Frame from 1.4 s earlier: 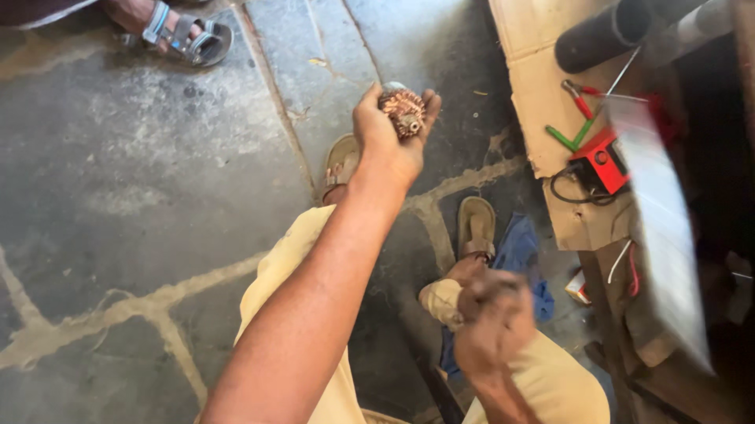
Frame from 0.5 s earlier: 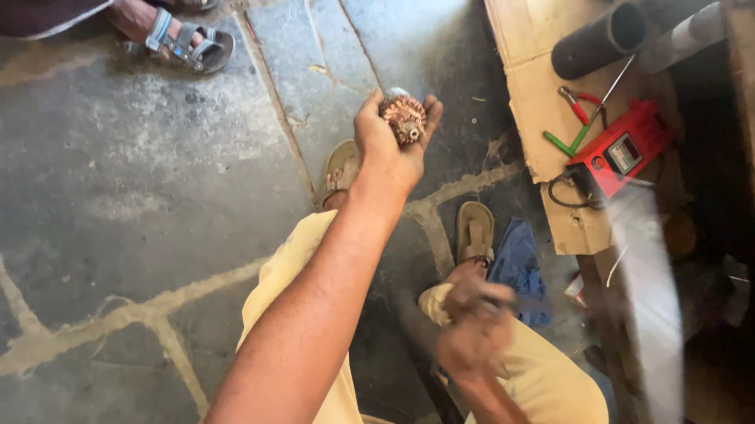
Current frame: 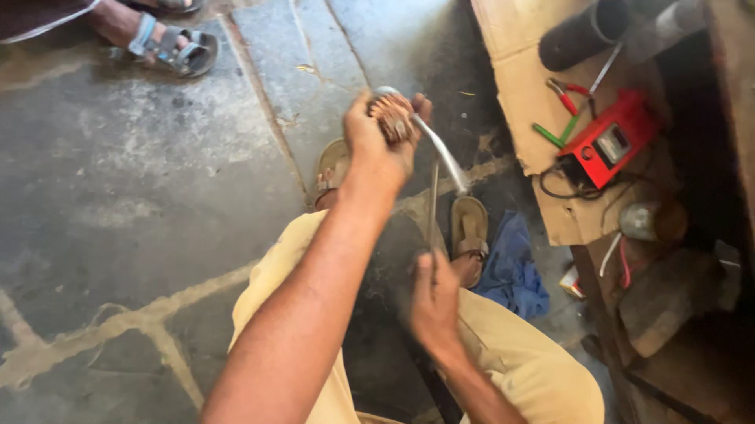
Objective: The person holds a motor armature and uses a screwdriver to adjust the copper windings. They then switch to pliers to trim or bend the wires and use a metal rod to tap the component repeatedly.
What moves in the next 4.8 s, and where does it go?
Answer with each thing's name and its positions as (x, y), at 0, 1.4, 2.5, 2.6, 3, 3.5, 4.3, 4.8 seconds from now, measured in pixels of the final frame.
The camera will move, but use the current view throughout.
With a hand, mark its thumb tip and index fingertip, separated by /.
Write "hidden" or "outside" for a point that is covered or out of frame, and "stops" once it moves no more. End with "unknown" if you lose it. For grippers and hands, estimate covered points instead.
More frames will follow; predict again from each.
motor armature with copper windings: (392, 115) (396, 116) (387, 118) (390, 116) (389, 118) (388, 120) (385, 119) (378, 125)
metal T-handle socket wrench: (433, 212) (487, 268) (447, 221) (524, 257) (509, 253) (526, 273) (491, 242) (442, 211)
right hand: (442, 269)/(425, 275) (455, 286)/(438, 283) (448, 260)/(436, 269) (474, 276)/(454, 276) (469, 274)/(448, 275) (467, 286)/(449, 284) (464, 269)/(447, 282) (446, 255)/(432, 277)

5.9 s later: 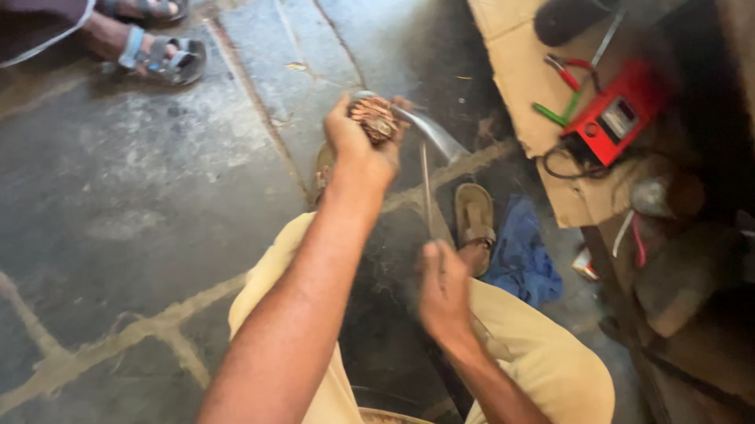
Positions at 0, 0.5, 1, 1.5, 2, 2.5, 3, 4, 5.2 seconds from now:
motor armature with copper windings: (373, 118) (375, 122) (379, 109) (379, 104) (376, 102) (383, 108) (387, 112) (466, 177) (481, 178)
metal T-handle socket wrench: (427, 203) (453, 206) (554, 237) (468, 195) (462, 204) (548, 272) (536, 282) (532, 197) (521, 191)
left hand: (346, 96)/(371, 97) (347, 96)/(371, 96) (349, 85)/(372, 90) (350, 85)/(377, 82) (366, 60)/(371, 75) (357, 66)/(371, 80) (358, 76)/(375, 91) (467, 136)/(475, 132) unknown
right hand: (452, 258)/(438, 267) (457, 259)/(444, 270) (487, 273)/(463, 275) (463, 246)/(445, 269) (452, 253)/(436, 275) (471, 277)/(450, 277) (468, 284)/(441, 291) (512, 212)/(497, 185) (519, 174)/(501, 151)

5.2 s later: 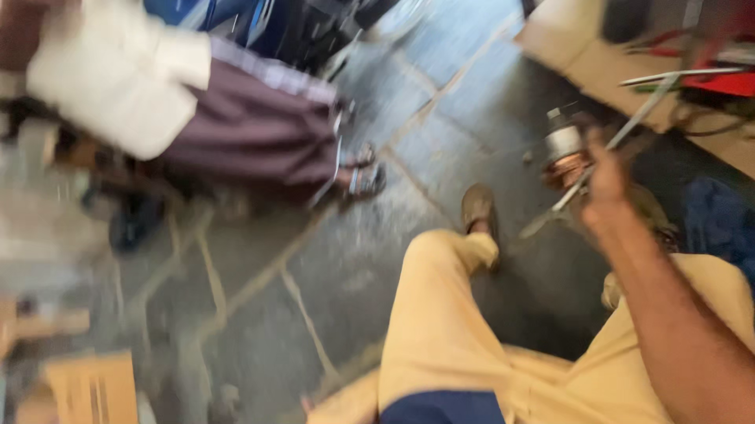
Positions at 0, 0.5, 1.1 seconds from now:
motor armature with copper windings: (566, 150) (611, 144) (595, 146)
metal T-handle socket wrench: (613, 144) (625, 172) (607, 175)
right hand: (596, 130)/(576, 123) (641, 127)/(603, 133) (625, 127)/(597, 123)

